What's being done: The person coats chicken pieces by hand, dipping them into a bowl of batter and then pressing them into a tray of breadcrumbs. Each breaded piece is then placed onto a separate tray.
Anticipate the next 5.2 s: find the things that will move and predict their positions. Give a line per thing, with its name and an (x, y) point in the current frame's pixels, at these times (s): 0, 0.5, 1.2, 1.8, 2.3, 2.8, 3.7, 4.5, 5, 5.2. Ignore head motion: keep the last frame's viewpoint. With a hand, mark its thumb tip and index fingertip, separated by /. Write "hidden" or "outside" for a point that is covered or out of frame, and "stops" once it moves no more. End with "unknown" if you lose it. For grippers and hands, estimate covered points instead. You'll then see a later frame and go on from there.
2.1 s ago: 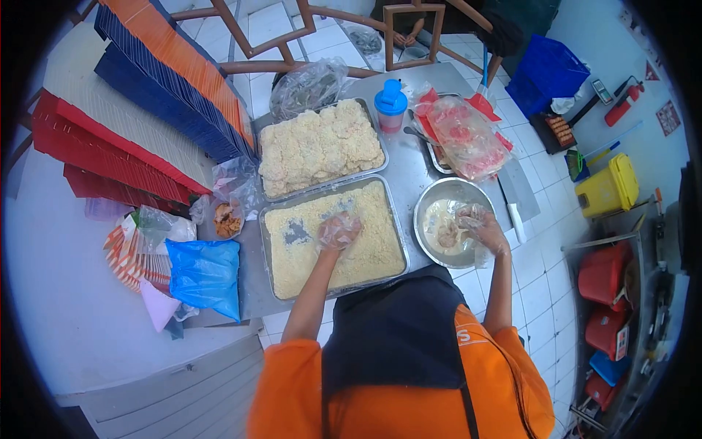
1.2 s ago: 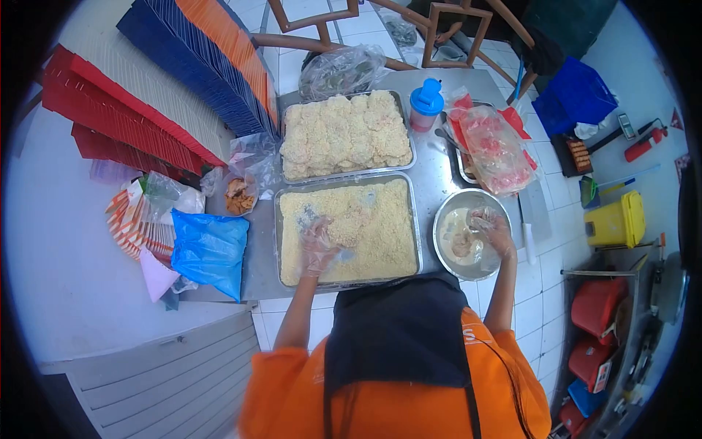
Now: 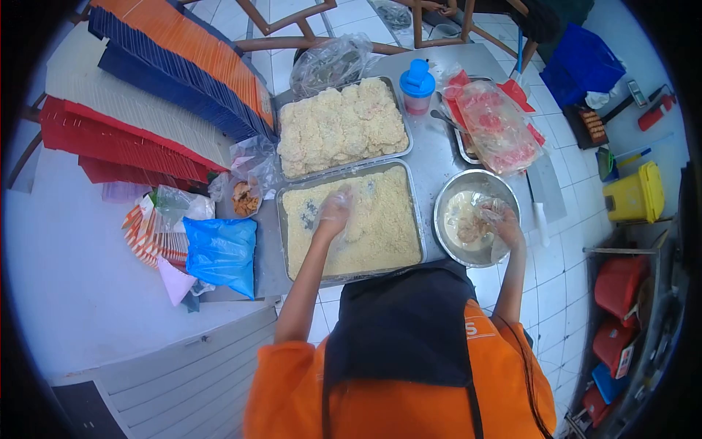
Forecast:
chicken piece: (349, 221) (360, 211) (364, 208) (365, 204) (349, 220) (352, 209) (340, 86) (350, 102) stops
chicken piece: (468, 229) (468, 229) (468, 233) (476, 227) (494, 220) (503, 212) (492, 224) (507, 219) (403, 216) (382, 224)
left hand: (351, 196)/(351, 186) (387, 216)/(379, 183) (387, 217)/(385, 181) (390, 213)/(391, 180) (355, 200)/(345, 188) (348, 216)/(343, 206) (355, 81)/(337, 81) (368, 97)/(352, 82) (309, 216)/(302, 203) (329, 234)/(317, 215)
right hand: (481, 211)/(484, 204) (482, 216)/(485, 209) (469, 223)/(470, 213) (473, 226)/(476, 215) (484, 226)/(486, 212) (495, 213)/(495, 207) (488, 220)/(495, 212) (504, 207)/(502, 209) (400, 214)/(399, 209) (376, 229)/(375, 220)

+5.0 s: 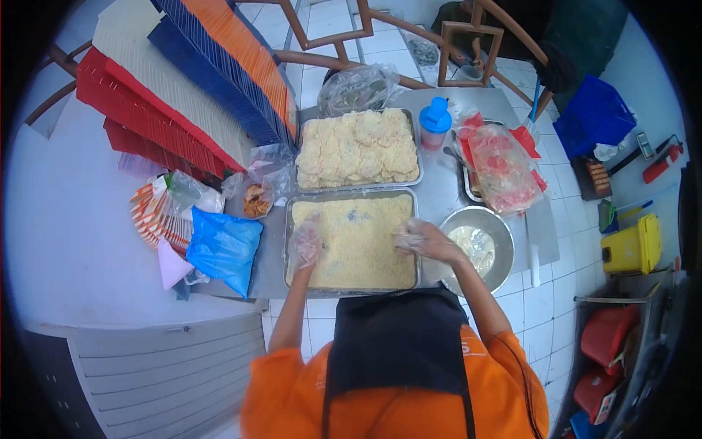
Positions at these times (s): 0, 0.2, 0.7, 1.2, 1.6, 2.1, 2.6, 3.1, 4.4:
chicken piece: (405, 240) (383, 246) (381, 247) (381, 247) (381, 247) (381, 247) (382, 245) (380, 247) (371, 246)
left hand: (315, 228)/(310, 214) (331, 249)/(322, 229) (366, 251)/(355, 221) (353, 242)/(355, 223) (350, 241)/(353, 223) (356, 243)/(352, 220) (367, 268)/(358, 234) (365, 262)/(357, 241) (385, 242)/(377, 235)
right hand: (403, 236)/(403, 232) (378, 248)/(378, 240) (483, 218)/(481, 212) (473, 255)/(472, 253) (465, 244)/(469, 243) (451, 242)/(452, 240) (389, 241)/(384, 232) (390, 239)/(381, 230) (469, 192)/(454, 221)

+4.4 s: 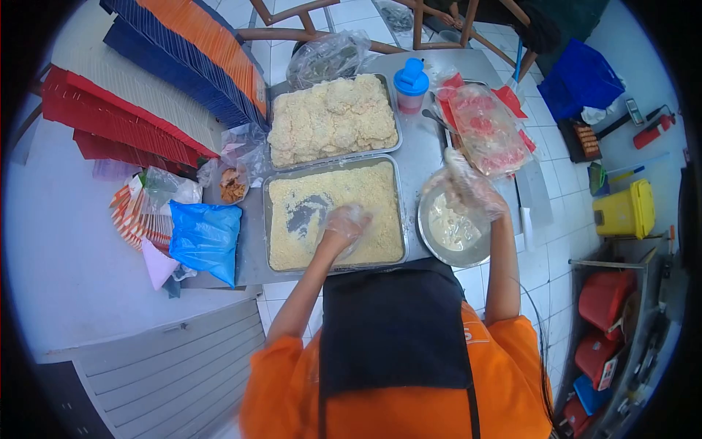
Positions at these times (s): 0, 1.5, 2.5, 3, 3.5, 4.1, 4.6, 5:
chicken piece: (353, 219) (357, 215) (366, 201) (361, 214) (361, 212) (341, 223) (334, 221) (334, 221)
left hand: (367, 214)/(358, 208) (383, 220)/(374, 198) (385, 188)/(374, 171) (383, 210)/(372, 191) (373, 218)/(367, 198) (347, 202)/(349, 205) (303, 192)/(303, 192) (388, 224)/(382, 205)
right hand: (451, 155)/(438, 186) (488, 199)/(479, 204) (480, 209)/(477, 202) (480, 210)/(477, 201) (487, 200)/(476, 205) (478, 202)/(471, 196) (487, 195)/(473, 205) (483, 193)/(469, 202)

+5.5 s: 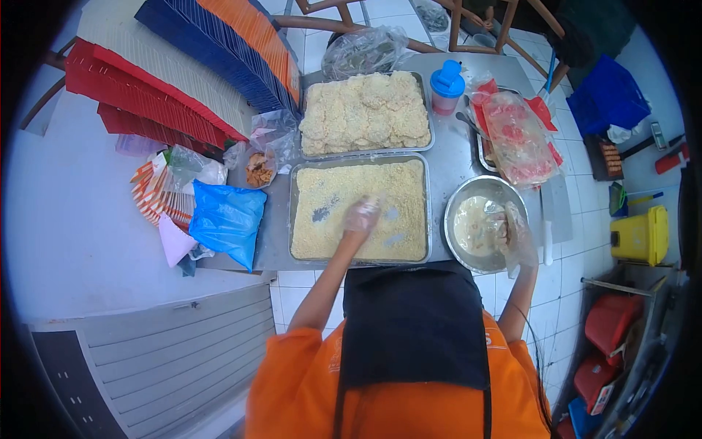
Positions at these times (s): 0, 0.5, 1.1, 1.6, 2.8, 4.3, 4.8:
chicken piece: (363, 213) (366, 202) (376, 197) (358, 212) (335, 200) (347, 218) (351, 205)
left hand: (377, 209)/(380, 200) (391, 196)/(395, 171) (403, 203)/(402, 169) (377, 226)/(376, 194) (316, 183)/(312, 180) (359, 212)/(357, 199) (348, 208)/(349, 194)
right hand: (512, 206)/(498, 215) (498, 216)/(496, 207) (509, 211)/(501, 216) (499, 209)/(489, 214) stops

